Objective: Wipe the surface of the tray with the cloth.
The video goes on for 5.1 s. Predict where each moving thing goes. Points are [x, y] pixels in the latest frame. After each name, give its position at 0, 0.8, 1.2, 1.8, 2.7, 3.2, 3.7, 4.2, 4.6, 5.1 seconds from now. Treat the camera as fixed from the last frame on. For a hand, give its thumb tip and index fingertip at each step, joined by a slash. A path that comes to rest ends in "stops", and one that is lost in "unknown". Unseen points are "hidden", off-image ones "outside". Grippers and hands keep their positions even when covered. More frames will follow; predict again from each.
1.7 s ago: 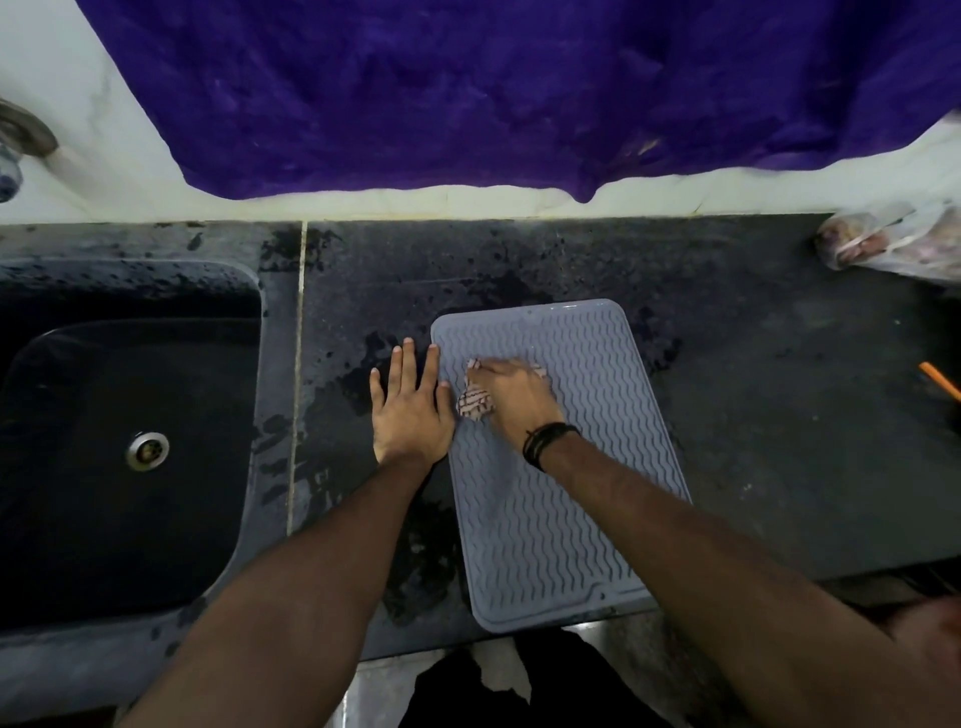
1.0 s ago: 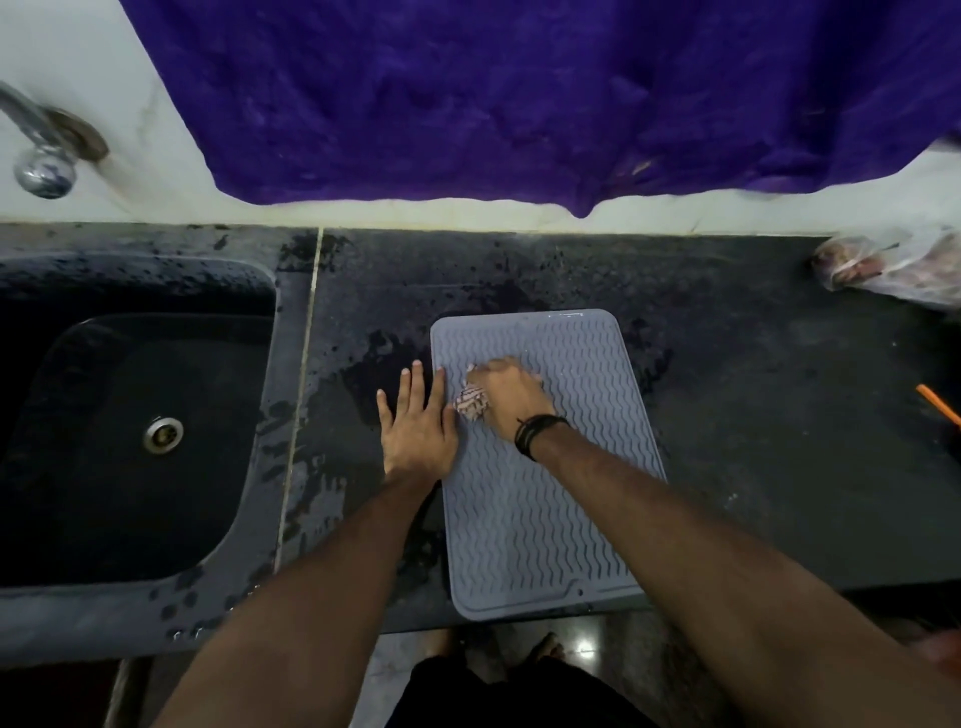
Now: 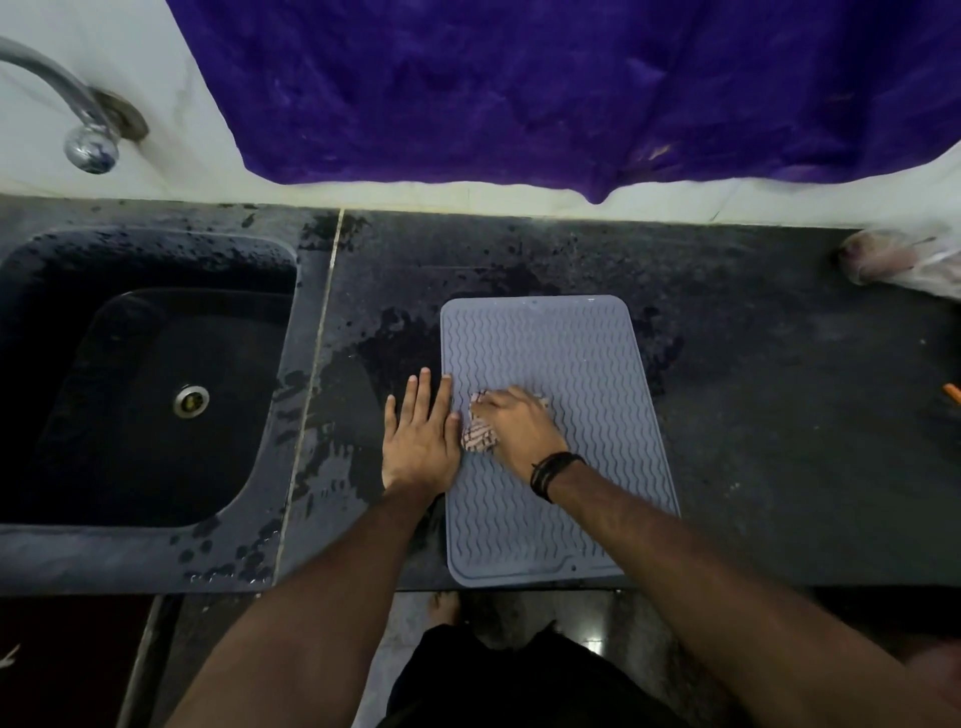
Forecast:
checkered cloth: [483, 429] [485, 456] [481, 428] [492, 482] [488, 489] [508, 572] [500, 564] [500, 528] [501, 545] [518, 609]
left hand: [450, 413]/[439, 374] [449, 427]/[432, 389] [447, 429]/[432, 389] [448, 427]/[432, 391] [453, 480]/[433, 439] stops
right hand: [496, 437]/[475, 400] [493, 467]/[474, 431] [496, 441]/[474, 407] [502, 490]/[480, 459] [499, 502]/[482, 466] [527, 575]/[492, 542] [514, 567]/[484, 536] [512, 532]/[492, 498] [518, 552]/[492, 519] [534, 611]/[499, 580]

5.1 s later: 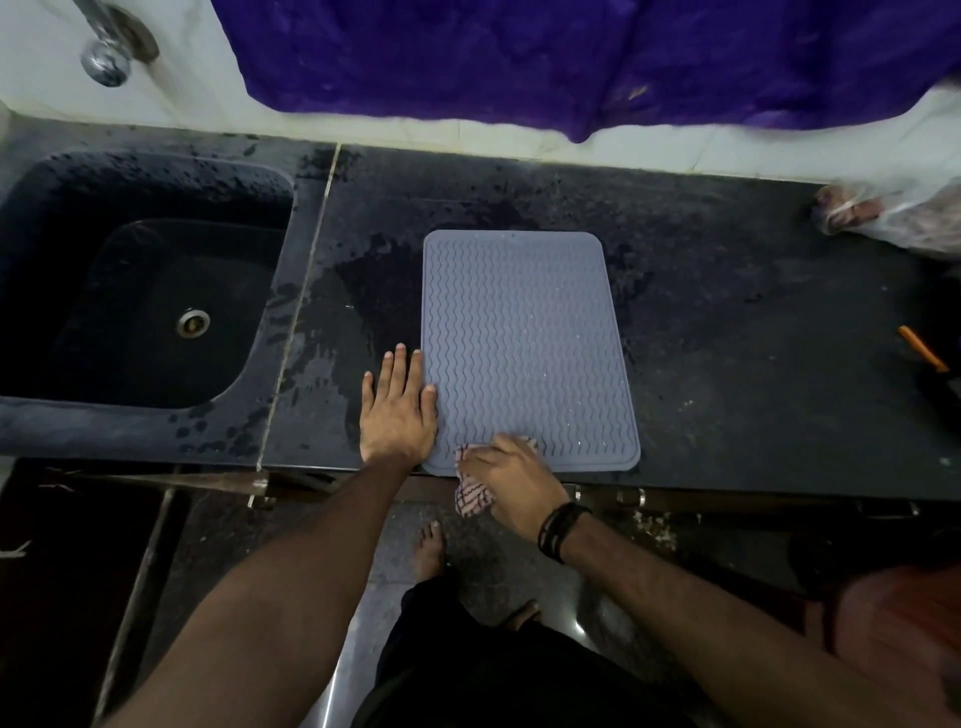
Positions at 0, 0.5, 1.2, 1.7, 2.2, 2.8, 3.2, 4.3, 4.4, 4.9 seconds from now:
checkered cloth: [476, 488] [492, 463] [481, 451] [480, 453] [487, 437] [485, 421] [475, 472] [477, 414] [480, 431] [471, 365]
left hand: [426, 386]/[410, 353] [426, 386]/[409, 352] [428, 386]/[410, 351] [429, 386]/[412, 353] [428, 387]/[411, 352] [427, 387]/[410, 353] [427, 387]/[409, 353] [439, 349]/[412, 316] [439, 332]/[413, 299] [440, 322]/[415, 292]
right hand: [491, 491]/[461, 463] [509, 472]/[479, 437] [496, 460]/[469, 426] [496, 459]/[476, 428] [501, 455]/[483, 424] [491, 434]/[486, 427] [489, 476]/[468, 447] [485, 426]/[470, 391] [485, 441]/[470, 407] [481, 377]/[470, 352]

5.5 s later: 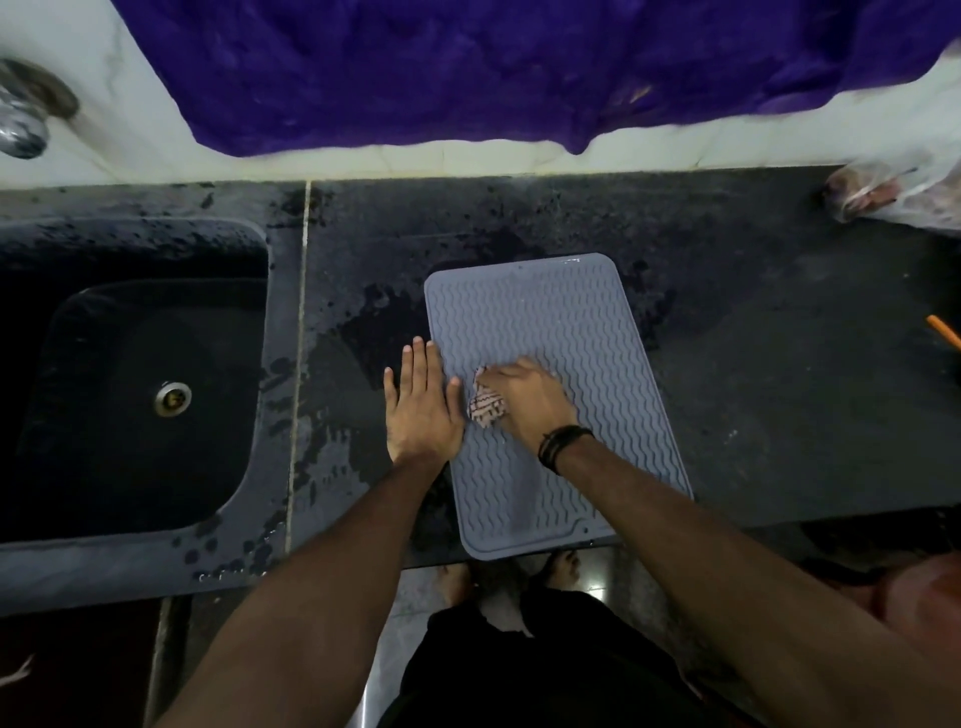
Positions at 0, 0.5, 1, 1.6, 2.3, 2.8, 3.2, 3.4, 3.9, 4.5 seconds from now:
checkered cloth: [490, 401] [491, 384] [506, 434] [503, 443] [489, 468] [504, 377] [513, 412] [488, 351] [504, 406] [488, 386]
left hand: [451, 380]/[424, 347] [447, 354]/[418, 322] stops
right hand: [502, 410]/[481, 374] [504, 395]/[484, 364] [513, 450]/[487, 414] [516, 456]/[489, 421] [500, 472]/[471, 444] [514, 387]/[496, 351] [525, 424]/[500, 389] [502, 360]/[479, 325] [513, 419]/[493, 389] [498, 398]/[478, 366]

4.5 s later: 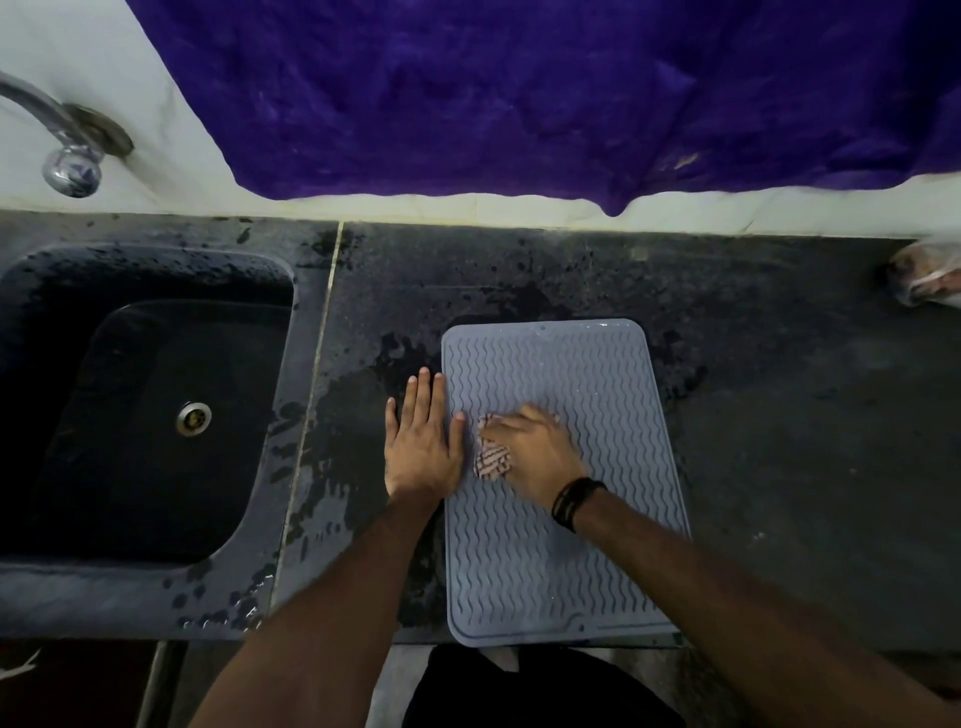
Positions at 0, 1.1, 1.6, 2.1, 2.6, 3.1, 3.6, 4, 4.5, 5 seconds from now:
checkered cloth: [495, 455] [484, 351] [498, 346] [506, 387] [503, 390] [498, 365] [511, 444] [499, 349] [504, 344] [512, 394]
left hand: [456, 414]/[433, 377] [457, 373]/[441, 336] stops
right hand: [504, 469]/[487, 432] [497, 358]/[476, 324] [510, 348]/[499, 319] [511, 390]/[500, 365] [514, 399]/[500, 362] [513, 375]/[496, 337] [515, 454]/[499, 419] [511, 351]/[498, 320] [517, 347]/[508, 327] [516, 398]/[505, 368]

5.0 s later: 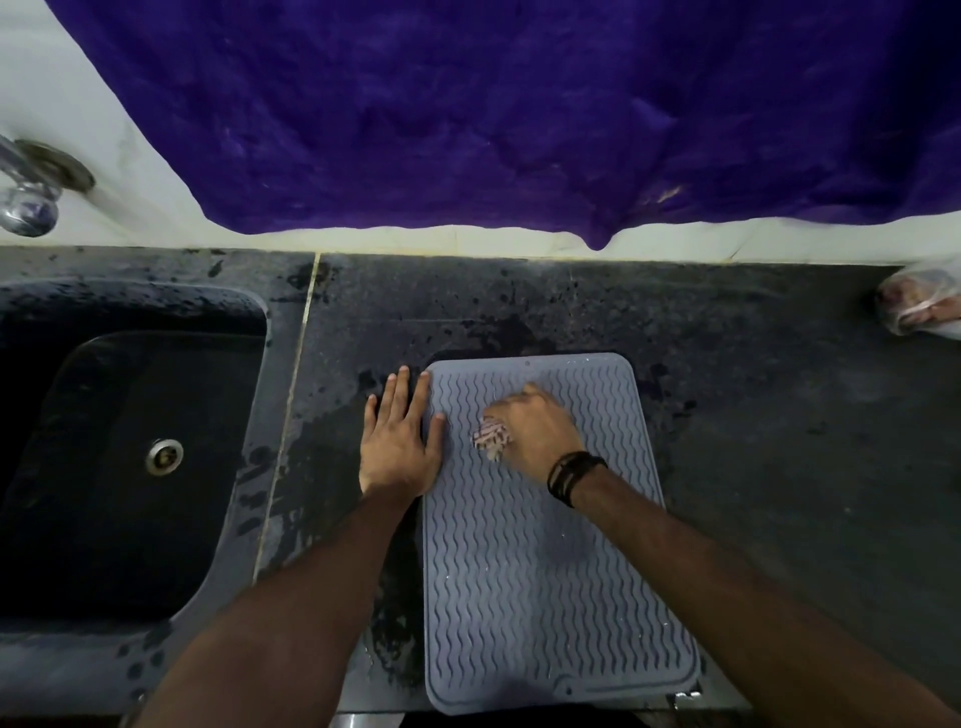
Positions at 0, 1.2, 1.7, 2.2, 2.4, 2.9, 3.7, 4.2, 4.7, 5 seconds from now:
checkered cloth: [494, 435] [491, 507] [488, 487] [491, 536] [474, 513] [487, 561] [488, 586] [493, 637] [489, 602] [504, 699]
left hand: [437, 413]/[420, 371] [438, 414]/[419, 374] [436, 446]/[413, 403] [428, 495]/[410, 451] [428, 493]/[410, 450] [429, 494]/[410, 451] [431, 539]/[408, 490] [429, 557]/[410, 506] stops
right hand: [498, 441]/[487, 408] [505, 514]/[486, 475] [501, 498]/[489, 459] [502, 550]/[488, 503] [488, 532]/[476, 485] [506, 577]/[487, 528] [500, 601]/[489, 568] [506, 650]/[485, 597] [505, 612]/[484, 567] [521, 698]/[492, 646]

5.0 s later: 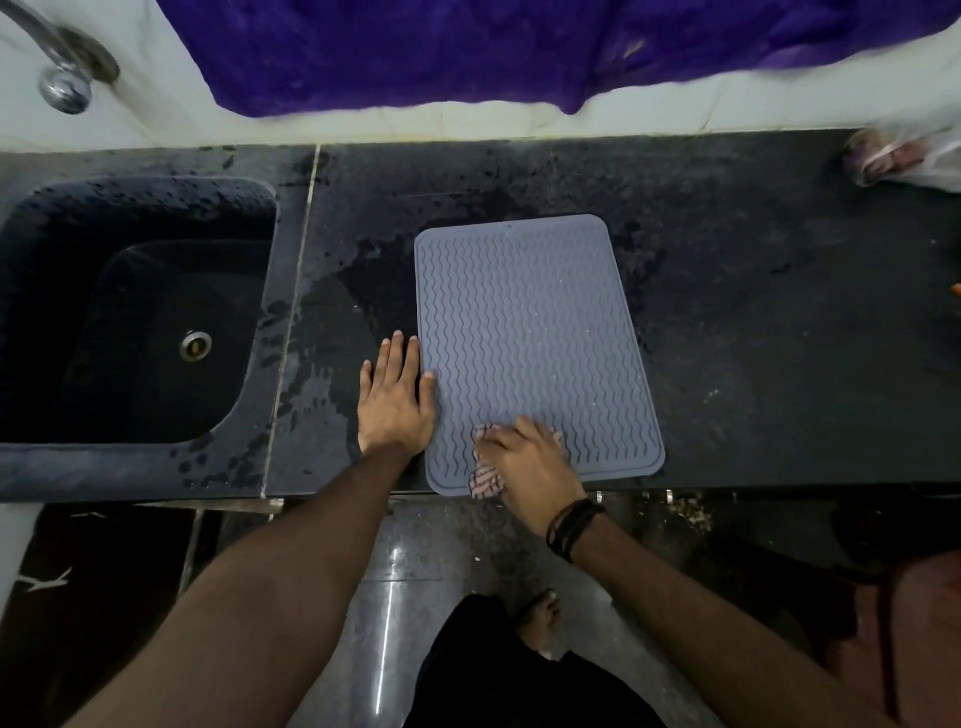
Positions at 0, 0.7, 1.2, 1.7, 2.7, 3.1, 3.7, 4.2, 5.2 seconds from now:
checkered cloth: [490, 473] [496, 472] [488, 433] [511, 492] [507, 452] [489, 414] [489, 395] [488, 359] [500, 325]
right hand: [504, 472]/[479, 435] [510, 472]/[485, 433] [496, 442]/[480, 398] [519, 493]/[499, 457] [524, 481]/[505, 433] [504, 441]/[493, 395] [504, 419]/[493, 370] [511, 378]/[491, 336] [495, 322]/[501, 307]

